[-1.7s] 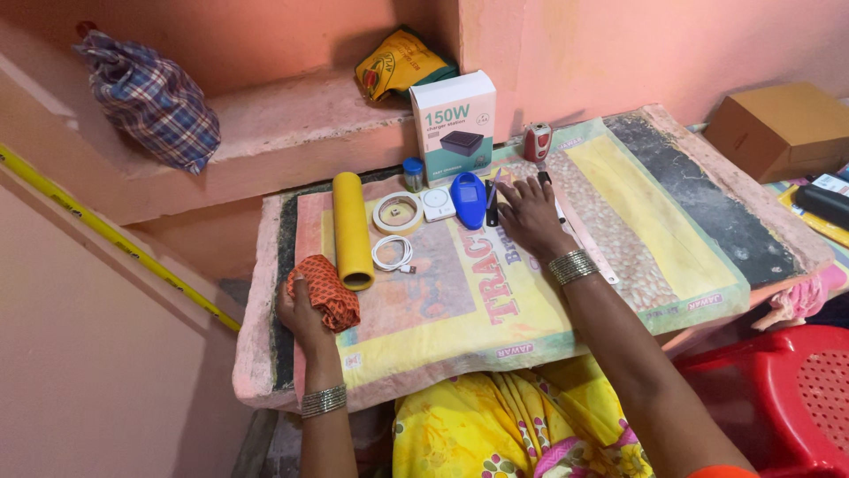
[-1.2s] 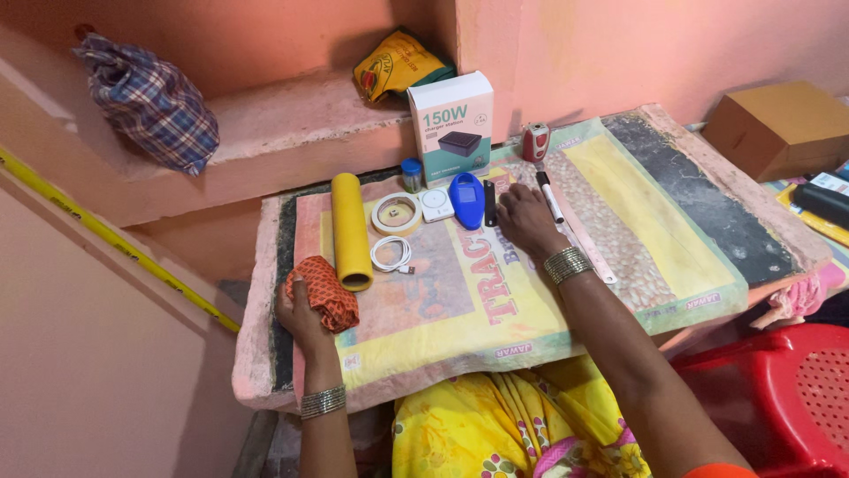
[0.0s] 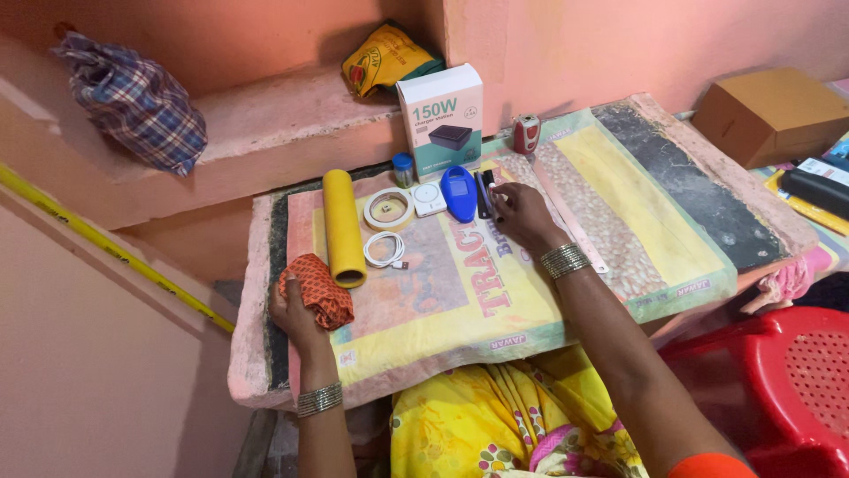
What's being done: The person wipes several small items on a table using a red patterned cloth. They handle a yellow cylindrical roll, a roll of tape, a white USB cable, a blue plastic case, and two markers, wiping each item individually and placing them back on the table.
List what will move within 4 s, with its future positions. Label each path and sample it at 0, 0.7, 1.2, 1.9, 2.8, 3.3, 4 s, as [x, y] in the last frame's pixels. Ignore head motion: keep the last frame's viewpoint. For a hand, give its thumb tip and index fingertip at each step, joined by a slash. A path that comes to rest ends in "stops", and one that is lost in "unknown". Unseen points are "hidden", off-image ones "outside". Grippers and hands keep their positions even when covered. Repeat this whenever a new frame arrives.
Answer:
red patterned cloth: [318, 291] [317, 290] [319, 291] [316, 292] [343, 274] [440, 296] [411, 305]
white marker with black cap: [495, 193] [492, 193] [492, 193] [495, 184] [493, 192] [495, 188] [416, 256]
long steel ruler: [570, 219] [536, 191] [517, 173] [542, 220] stops
left hand: [290, 276]/[296, 279] [290, 277]/[290, 276] [289, 276]/[291, 276] [287, 277]/[291, 276] [342, 271]/[337, 278] [419, 277]/[410, 271] [379, 264]/[369, 254]
right hand: [493, 202]/[493, 190] [531, 192]/[536, 187] [494, 210]/[494, 192] [507, 200]/[508, 191] [499, 200]/[505, 192] [500, 203]/[501, 194] [430, 273]/[424, 258]

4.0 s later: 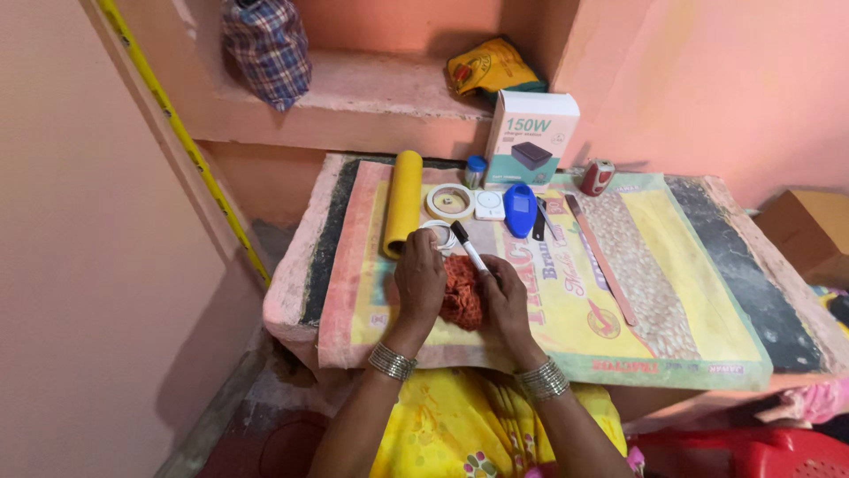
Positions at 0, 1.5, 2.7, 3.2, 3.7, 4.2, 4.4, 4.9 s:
red patterned cloth: [460, 291] [488, 284] stops
white marker with black cap: [471, 251] [524, 324] [518, 295] [519, 298] [526, 298] [523, 296] [516, 294] [509, 290]
left hand: [440, 246]/[435, 234] [459, 243]/[467, 255] [465, 246]/[469, 245] [471, 248]/[473, 248] [462, 244]/[467, 246] [463, 245]/[464, 250] [466, 246]/[466, 251] [479, 254]/[478, 257]
right hand: [481, 270]/[478, 255] [517, 339]/[514, 326] [520, 319]/[521, 289] [519, 315]/[521, 289] [529, 310]/[529, 286] [524, 311]/[527, 285] [524, 312]/[524, 286] [519, 312]/[519, 287]

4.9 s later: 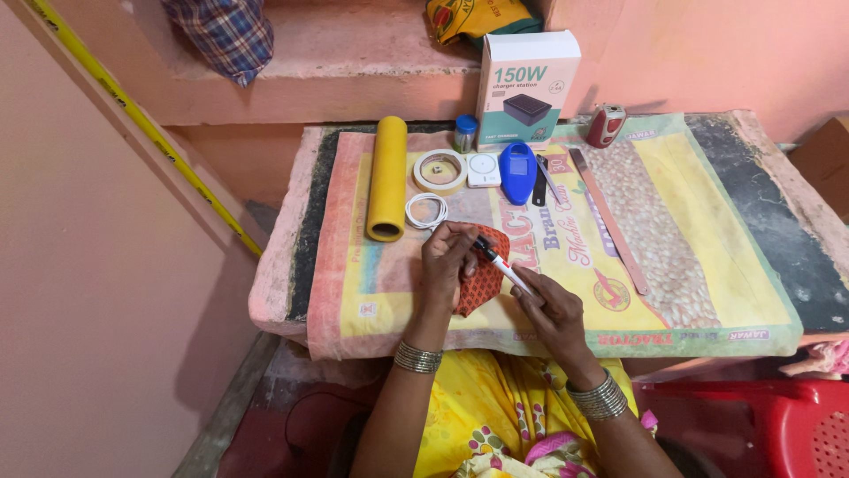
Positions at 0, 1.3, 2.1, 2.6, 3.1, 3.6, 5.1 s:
red patterned cloth: [482, 275] [482, 275] [440, 264] [438, 262] [480, 256] [483, 259] [484, 266]
white marker with black cap: [507, 270] [495, 250] [576, 179] [563, 164] [564, 166] stops
left hand: [472, 231]/[472, 233] [465, 229]/[470, 214] [503, 247]/[497, 247] [508, 252]/[500, 255] [468, 237]/[475, 227] [439, 231]/[442, 218] [453, 238]/[455, 227]
right hand: [518, 293]/[518, 265] [515, 288]/[516, 261] [579, 215]/[583, 204] [554, 187]/[569, 183] [553, 184]/[562, 182] [554, 183]/[562, 185] [552, 188]/[556, 196]

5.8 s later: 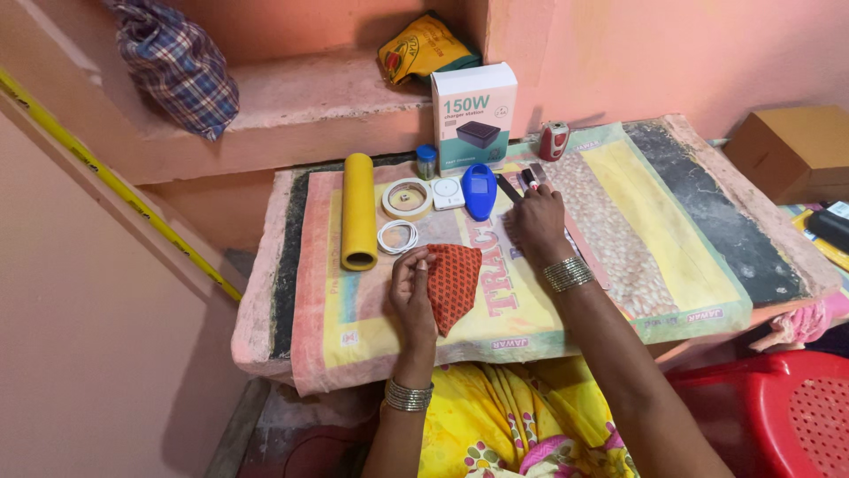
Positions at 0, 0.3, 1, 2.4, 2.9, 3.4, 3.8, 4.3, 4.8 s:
white marker with black cap: [531, 179] [531, 179] [531, 179] [531, 179] [531, 179] [531, 179] [526, 197] [505, 206] [510, 191]
blue plastic case: [479, 191] [479, 191] [480, 185] [566, 159] [564, 183] [576, 186] stops
long steel ruler: [576, 230] [576, 230] [576, 230] [576, 230] [576, 230] [546, 204] [516, 221] [515, 234] [520, 251]
left hand: [423, 262]/[426, 253] [425, 262]/[427, 253] [429, 262]/[433, 253] [437, 263]/[440, 258] [436, 263]/[438, 258] [436, 264]/[438, 258] [438, 262]/[441, 256] [456, 271]/[457, 265] [462, 292]/[461, 277]
right hand: [512, 213]/[520, 216] [508, 211]/[516, 214] [474, 228]/[474, 208] [550, 178]/[571, 149] [541, 211]/[570, 181] [549, 239]/[553, 225] [520, 246]/[528, 242] [502, 258]/[506, 255] [518, 215]/[519, 206]

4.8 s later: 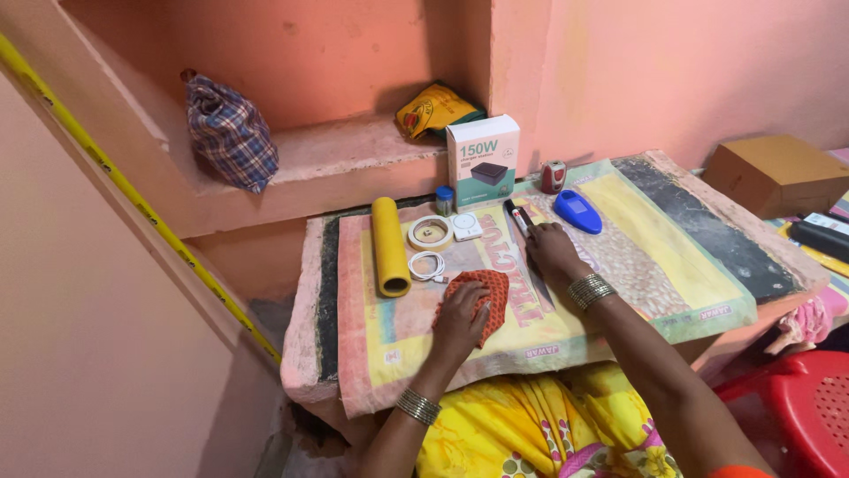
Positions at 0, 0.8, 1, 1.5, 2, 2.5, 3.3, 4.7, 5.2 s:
white marker with black cap: [519, 219] [509, 215] [509, 215] [509, 215] [509, 215] [509, 215] [509, 215] [555, 202] [564, 209]
blue plastic case: [577, 211] [577, 211] [577, 211] [566, 198] [569, 194] [576, 191] [580, 201] stops
long steel ruler: [535, 270] [515, 261] stops
white square charger: [466, 226] [468, 241] [514, 211] [544, 207] stops
right hand: [529, 240]/[528, 233] [472, 259]/[471, 225] [512, 231]/[516, 195] [559, 204]/[553, 185] [556, 221]/[565, 187] [565, 203]/[576, 186] [516, 214]/[516, 194] [555, 222]/[563, 222] [510, 238]/[517, 241]

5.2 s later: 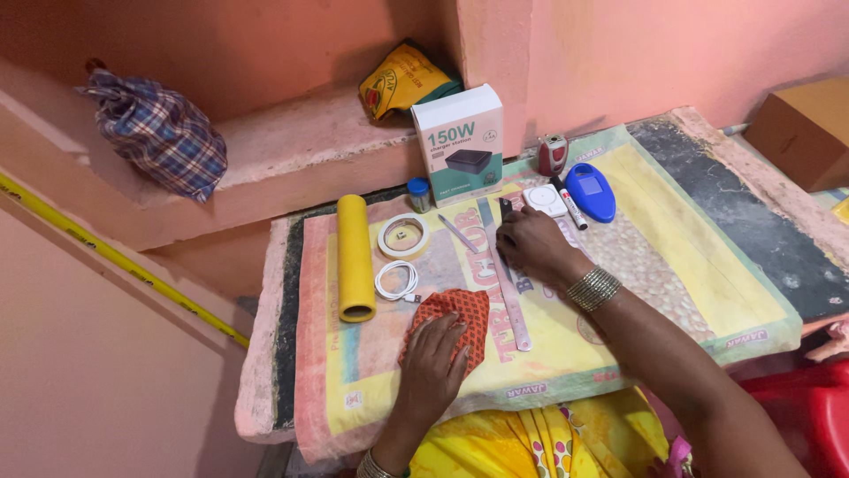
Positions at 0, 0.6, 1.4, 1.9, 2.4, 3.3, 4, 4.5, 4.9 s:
long steel ruler: [504, 275] [504, 275] [530, 276] [536, 275] [527, 261] stops
roll of white tape: [402, 235] [402, 235] [402, 235] [402, 235] [402, 235] [402, 235] [422, 221] [463, 222] [466, 222]
right hand: [502, 244]/[511, 247] [519, 232]/[530, 240] [511, 250]/[515, 251] [507, 246]/[513, 246] [476, 260]/[482, 257] [478, 270]/[473, 257] [433, 249]/[435, 238] [486, 240]/[477, 215] [477, 255]/[478, 229]

